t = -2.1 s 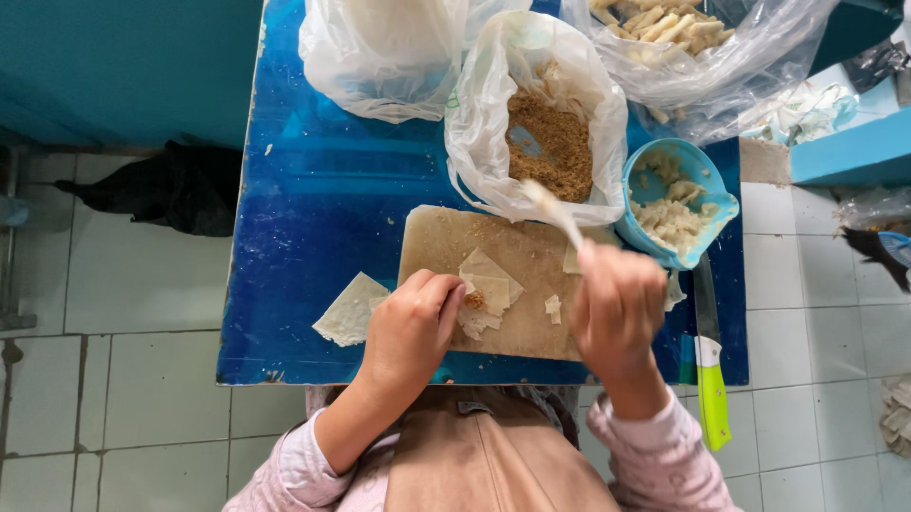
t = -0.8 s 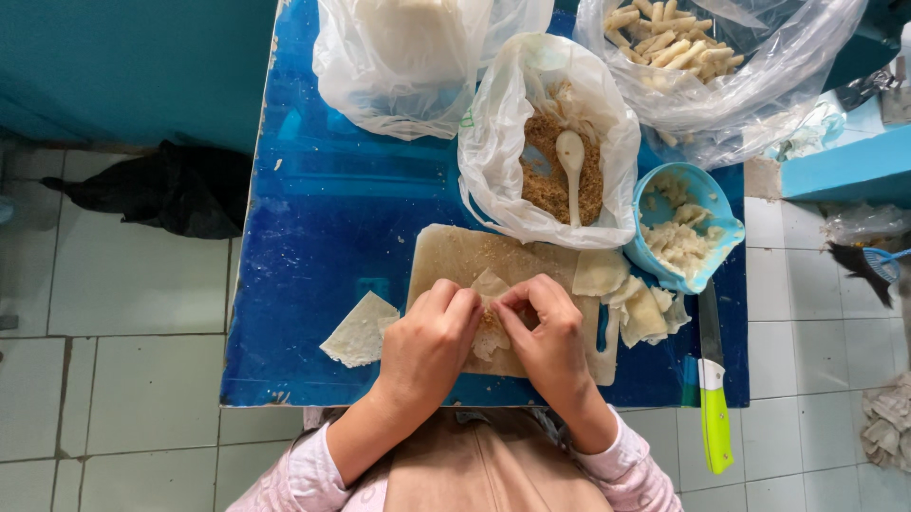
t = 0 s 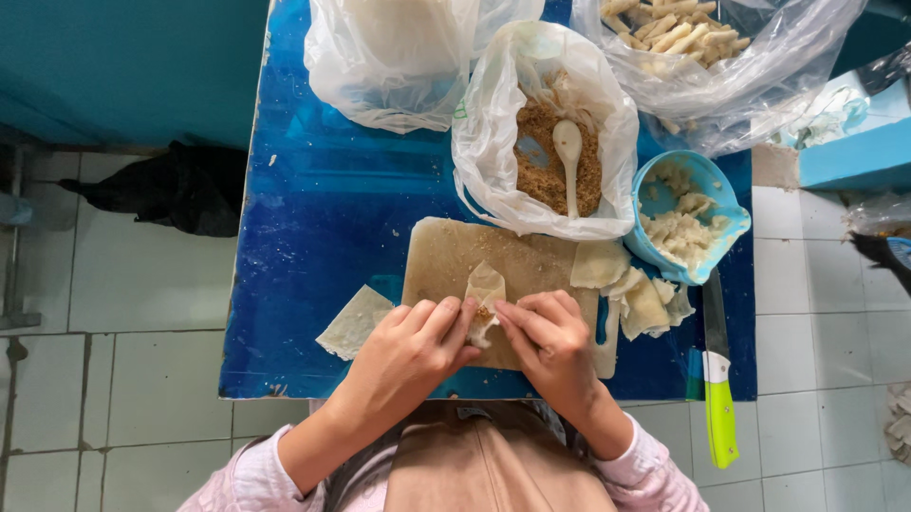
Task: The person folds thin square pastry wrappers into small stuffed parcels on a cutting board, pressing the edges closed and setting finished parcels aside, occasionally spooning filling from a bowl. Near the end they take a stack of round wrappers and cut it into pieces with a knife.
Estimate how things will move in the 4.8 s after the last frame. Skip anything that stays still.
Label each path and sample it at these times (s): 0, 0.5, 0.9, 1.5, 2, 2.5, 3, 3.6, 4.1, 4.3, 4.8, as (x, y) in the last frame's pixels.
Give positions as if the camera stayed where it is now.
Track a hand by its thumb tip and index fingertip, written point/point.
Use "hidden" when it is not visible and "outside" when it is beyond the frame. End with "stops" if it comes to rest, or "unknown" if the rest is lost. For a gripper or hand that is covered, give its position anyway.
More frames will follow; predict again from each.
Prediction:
pastry wrapper for a small roll: (484, 299) (488, 292) (485, 290) (486, 289) (483, 283) (487, 283) (484, 279) (482, 284) (479, 282) (480, 279) (487, 276)
left hand: (473, 353)/(470, 299) (472, 305)/(462, 302) (462, 316)/(465, 309) (476, 296)/(466, 289) (462, 316)/(471, 299) (464, 318)/(478, 297) (460, 312)/(473, 282) (462, 306)/(470, 291) (464, 306)/(473, 284) (458, 315)/(477, 281) (455, 308)/(473, 258)
right hand: (503, 318)/(499, 301) (505, 312)/(504, 305) (492, 327)/(491, 310) (498, 311)/(498, 304) (493, 300)/(500, 295) (497, 309)/(494, 294) (499, 309)/(494, 290) (493, 304)/(496, 294) (488, 301)/(487, 288) (489, 301)/(489, 284) (502, 296)/(498, 269)

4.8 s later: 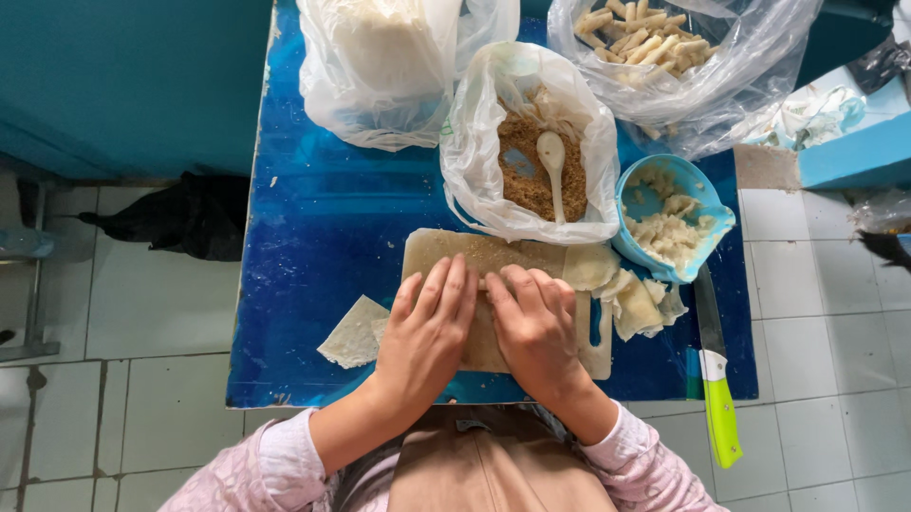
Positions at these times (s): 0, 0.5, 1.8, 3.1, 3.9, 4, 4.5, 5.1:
pastry wrapper for a small roll: (481, 284) (472, 267) hidden hidden hidden hidden hidden hidden
thin pale pastry wrapper: (353, 334) (353, 334) (354, 324) (478, 315) (418, 263) stops
wedge-shaped pastry wrapper: (589, 266) (589, 266) (589, 266) (589, 266) (589, 266) (589, 266) (594, 265) (516, 302)
left hand: (452, 317)/(467, 268) (371, 311)/(348, 272) (361, 321)/(347, 303) (457, 308)/(461, 271) (381, 264)/(382, 221) (385, 281)/(381, 236) (494, 349)/(496, 301) (475, 307)/(490, 294)
right hand: (496, 303)/(491, 277) (481, 277)/(481, 267) (383, 329)/(381, 326) (594, 309)/(597, 294) (571, 286)/(576, 275) (564, 301)/(568, 287) (582, 299)/(577, 272) (547, 331)/(549, 303)

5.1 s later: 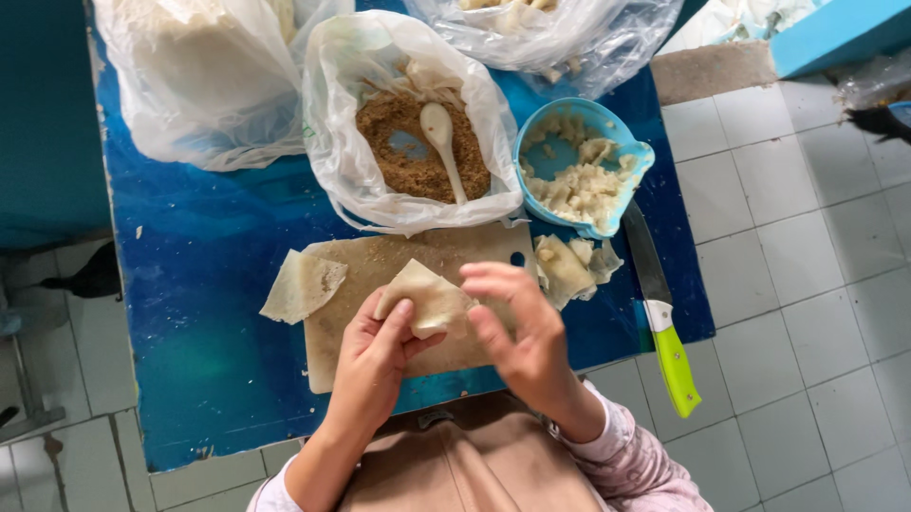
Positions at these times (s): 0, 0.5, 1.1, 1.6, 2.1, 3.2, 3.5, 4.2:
wedge-shaped pastry wrapper: (424, 297) (450, 304) (437, 326) (388, 314) stops
folded pastry wrapper scrap: hidden (466, 285) (535, 262) (505, 271) stops
torn pastry strip: hidden hidden hidden hidden (615, 250) (604, 275) (617, 269) (507, 284)
yellowish pastry wrapper piece: (562, 270) (562, 270) hidden hidden (611, 267) (565, 287) (557, 290) (557, 290)
left hand: (402, 305)/(419, 286) (422, 305)/(428, 284) (424, 327)/(429, 313) (361, 316)/(337, 292) (440, 327)/(435, 305) (480, 332)/(482, 313) (506, 335)/(514, 316) (507, 284)/(508, 274)
right hand: (468, 318)/(463, 290) (473, 302)/(473, 275) (552, 258)/(555, 242) (545, 286)/(548, 270) (623, 266)/(628, 256) (611, 270)/(617, 260) (658, 257)/(659, 245) (633, 268)/(647, 259)

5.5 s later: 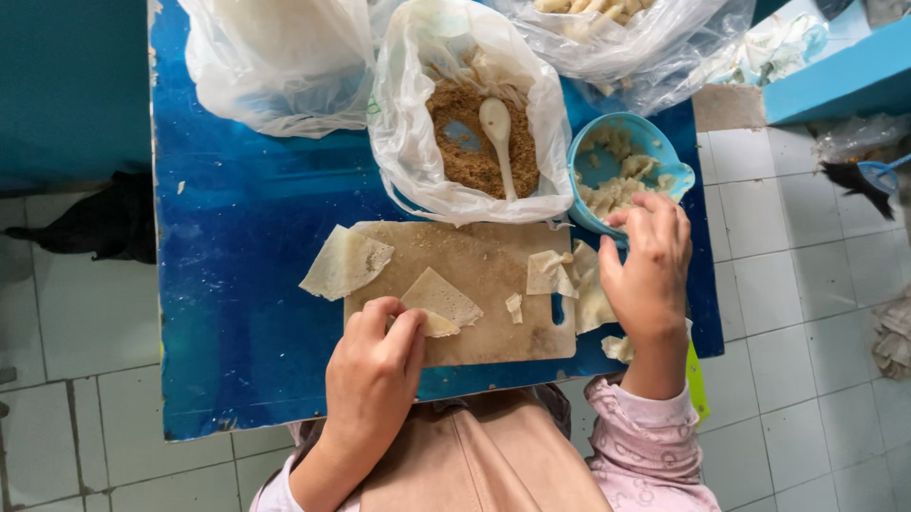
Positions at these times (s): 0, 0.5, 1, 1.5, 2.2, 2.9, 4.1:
white plastic spoon: (498, 139) (498, 139) (498, 139) (498, 139) (498, 139) (503, 136) (473, 134)
left hand: (420, 328)/(416, 318) (409, 319)/(396, 304) (428, 310)/(408, 304) (427, 309)/(404, 302) (427, 310)/(404, 303) (426, 308)/(401, 306) (415, 308)/(408, 309)
right hand: (606, 241)/(614, 224) (513, 307)/(465, 284) (501, 295)/(437, 269) (499, 290)/(435, 260) (597, 266)/(601, 213) (517, 186)/(525, 162) (514, 144)/(506, 139)

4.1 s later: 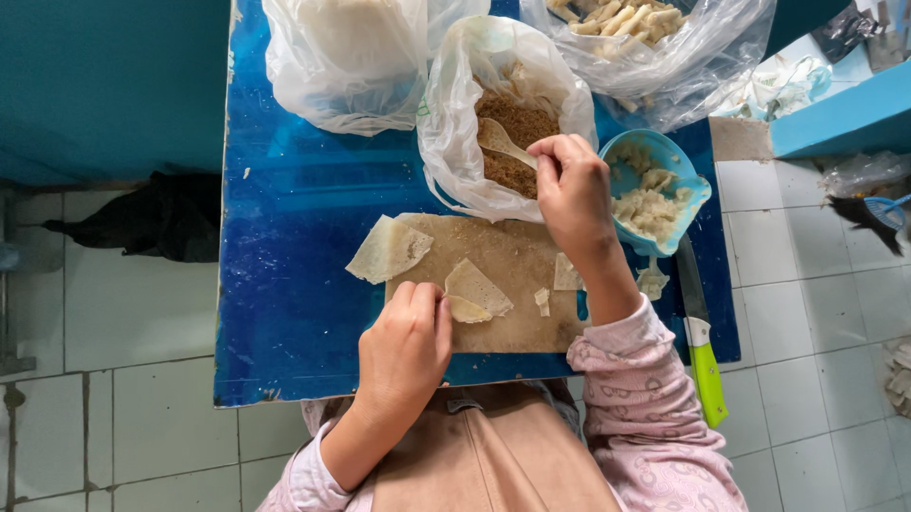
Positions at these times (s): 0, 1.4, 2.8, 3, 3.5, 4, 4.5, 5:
white plastic spoon: (505, 144) (536, 205) (521, 136) stops
left hand: (446, 301)/(439, 302) (460, 304)/(454, 306) (463, 309)/(454, 309) (464, 307)/(454, 298) (453, 320)/(461, 303) (445, 335)/(457, 302) (447, 317)/(451, 308) (461, 295)/(448, 294)
right hand: (543, 155)/(536, 149) (582, 255)/(573, 232) (487, 299)/(488, 279) (483, 304)/(482, 278) (483, 314)/(479, 302) (482, 311)/(487, 306) (478, 305)/(479, 297) (476, 294)/(481, 289)

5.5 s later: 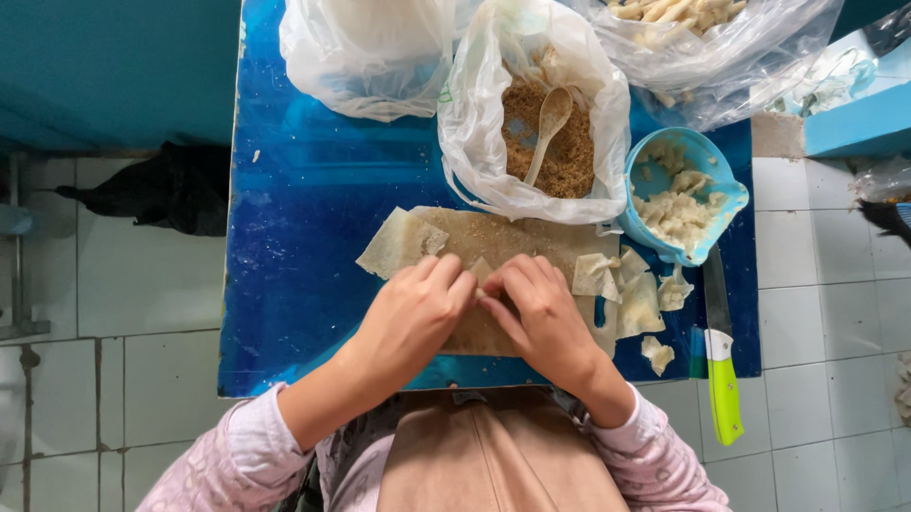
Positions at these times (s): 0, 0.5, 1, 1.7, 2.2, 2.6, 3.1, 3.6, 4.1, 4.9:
thin pale pastry wrapper: (399, 242) (399, 242) (399, 242) (412, 242) (414, 239) (430, 260) (538, 291) (493, 291) stops
wedge-shaped pastry wrapper: (480, 274) (480, 288) (477, 287) (533, 193) hidden hidden hidden hidden hidden hidden
folded pastry wrapper scrap: (594, 276) (594, 276) (594, 276) (594, 276) (594, 276) (594, 276) (594, 276) (594, 276) (609, 321) (571, 348)
left hand: (460, 305)/(461, 296) (452, 331)/(465, 281) (456, 327)/(472, 283) (394, 245)/(367, 207) (391, 248)/(377, 236) (413, 257)/(406, 247) (518, 287)/(522, 269) (448, 303)/(466, 260) (600, 326)/(620, 305) (549, 346)/(568, 330)
right hand: (488, 304)/(492, 293) (489, 315)/(488, 290) (492, 308)/(491, 269) (551, 212)/(560, 201) (519, 214)/(511, 213) (467, 290)/(456, 268) (625, 315)/(629, 297) (598, 295)/(614, 284) (611, 321)/(611, 309) (578, 360)/(581, 341)

